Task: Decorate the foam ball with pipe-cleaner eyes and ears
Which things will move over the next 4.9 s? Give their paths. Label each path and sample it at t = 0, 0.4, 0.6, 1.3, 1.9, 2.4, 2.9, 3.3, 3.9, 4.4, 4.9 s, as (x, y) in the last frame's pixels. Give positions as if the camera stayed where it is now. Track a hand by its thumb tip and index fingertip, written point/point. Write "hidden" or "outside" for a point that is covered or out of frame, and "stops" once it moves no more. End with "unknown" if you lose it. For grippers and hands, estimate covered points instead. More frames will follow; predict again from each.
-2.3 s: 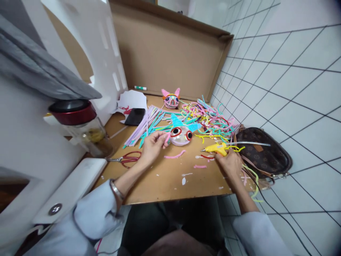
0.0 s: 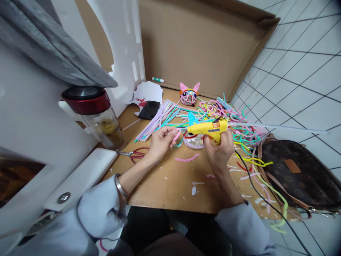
pink pipe-cleaner loop: (176, 137) (177, 136) (176, 134) (179, 137) (177, 136) (182, 137) (183, 138) (182, 139) (182, 141) (183, 142) (185, 141)
yellow hot glue gun: (210, 129) (213, 128) (220, 135) (223, 157) (226, 160) stops
left hand: (182, 130)/(178, 134) (182, 130)/(178, 134) (181, 129)/(177, 133) (185, 132)/(180, 135) (182, 130)/(177, 134) (183, 134)/(181, 134) (185, 136)/(181, 138) (185, 136)/(180, 139) (184, 135)/(179, 140) (184, 137)/(182, 140) (184, 138)/(184, 139)
right hand: (209, 136)/(211, 135) (210, 135)/(214, 137) (215, 144)/(221, 144) (220, 158)/(223, 155) (177, 133)/(179, 136) (182, 132)/(183, 136) (182, 134)/(183, 136) (181, 133)/(182, 136) (181, 135)/(183, 137) (184, 134)/(184, 139) (185, 136)/(185, 140)

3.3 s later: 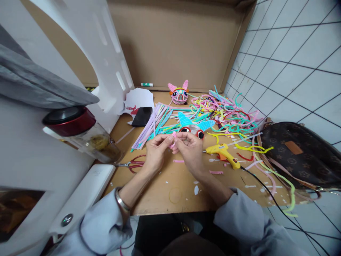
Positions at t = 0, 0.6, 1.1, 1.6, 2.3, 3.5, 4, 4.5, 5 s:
pink pipe-cleaner loop: (174, 141) (174, 143) (176, 143) (177, 143) (177, 133) (177, 134) (178, 134) (176, 135) (181, 136)
right hand: (171, 136)/(174, 138) (172, 137)/(175, 139) (174, 136)/(176, 141) (176, 138)/(177, 142) (177, 141)/(172, 140) (186, 131)/(182, 133) (186, 132)/(181, 134) (191, 129)/(187, 137) (174, 139)/(177, 142)

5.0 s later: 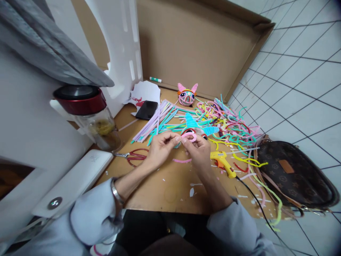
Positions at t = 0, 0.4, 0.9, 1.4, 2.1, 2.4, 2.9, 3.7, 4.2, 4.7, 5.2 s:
pink pipe-cleaner loop: (189, 137) (191, 136) (182, 131) (186, 132) (190, 137) (191, 138) (192, 139) stops
foam ball with blue ears: (194, 132) (194, 132) (194, 132) (194, 132) (194, 132) (194, 132) (194, 132) (197, 142) stops
left hand: (183, 137)/(180, 144) (181, 139)/(183, 145) (177, 134)/(175, 138) (178, 134)/(178, 137) (183, 139)/(183, 140) (184, 140)/(184, 142) (186, 142)/(186, 144) (189, 142)/(186, 144) (189, 143)/(186, 145) (188, 144)/(185, 145) (189, 144)/(185, 142)
right hand: (182, 138)/(183, 142) (184, 137)/(186, 141) (201, 131)/(200, 131) (198, 138)/(197, 122) (196, 140)/(192, 133) (196, 140)/(191, 135) (199, 142)/(195, 135) (200, 141)/(197, 139) stops

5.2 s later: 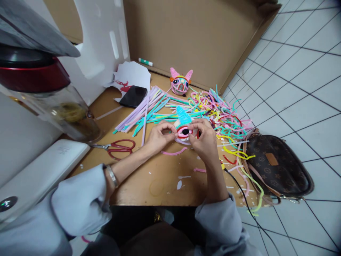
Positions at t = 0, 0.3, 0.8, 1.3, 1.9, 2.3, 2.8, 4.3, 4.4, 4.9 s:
left hand: (179, 135)/(175, 133) (178, 134)/(178, 133) (178, 136)/(180, 134) (179, 135)/(179, 135) (180, 134)/(180, 134) (182, 135)/(177, 133) (181, 136)/(172, 129) (181, 135)/(179, 124) (181, 135)/(180, 124) (172, 128)/(170, 124)

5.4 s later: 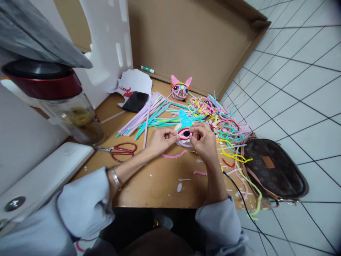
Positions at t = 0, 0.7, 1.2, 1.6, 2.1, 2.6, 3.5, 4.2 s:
left hand: (181, 138)/(176, 139) (182, 138)/(177, 139) (180, 138)/(176, 140) (181, 138)/(177, 140) (180, 138)/(174, 131) (183, 140)/(175, 129) (180, 133)/(176, 127) (178, 130)/(175, 126)
right hand: (191, 136)/(188, 133) (192, 136)/(188, 133) (191, 136)/(187, 135) (191, 132)/(189, 133) (191, 133)/(192, 131) (191, 133)/(191, 131) (194, 130)/(190, 130) (190, 132)/(190, 129)

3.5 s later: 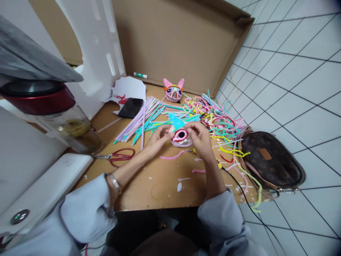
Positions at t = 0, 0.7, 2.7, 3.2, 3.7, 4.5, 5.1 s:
pink pipe-cleaner loop: (181, 135) (180, 134) (175, 137) (177, 132) (175, 124) stops
yellow hot glue gun: (219, 165) (219, 165) (205, 151) (206, 150) (205, 136) (200, 132) (213, 146)
foam ball with blue ears: (182, 135) (181, 135) (175, 134) (176, 132) (173, 129) stops
left hand: (175, 133)/(171, 128) (173, 131)/(170, 128) (176, 132)/(174, 127) (179, 127)/(174, 125) (173, 120)/(170, 126) (176, 119)/(174, 123) (177, 121)/(173, 125)
right hand: (188, 129)/(185, 130) (185, 132)/(184, 129) (200, 156)/(210, 154) (207, 155)/(211, 152) (202, 142)/(207, 140) (198, 139)/(201, 137) (209, 150)/(215, 151)

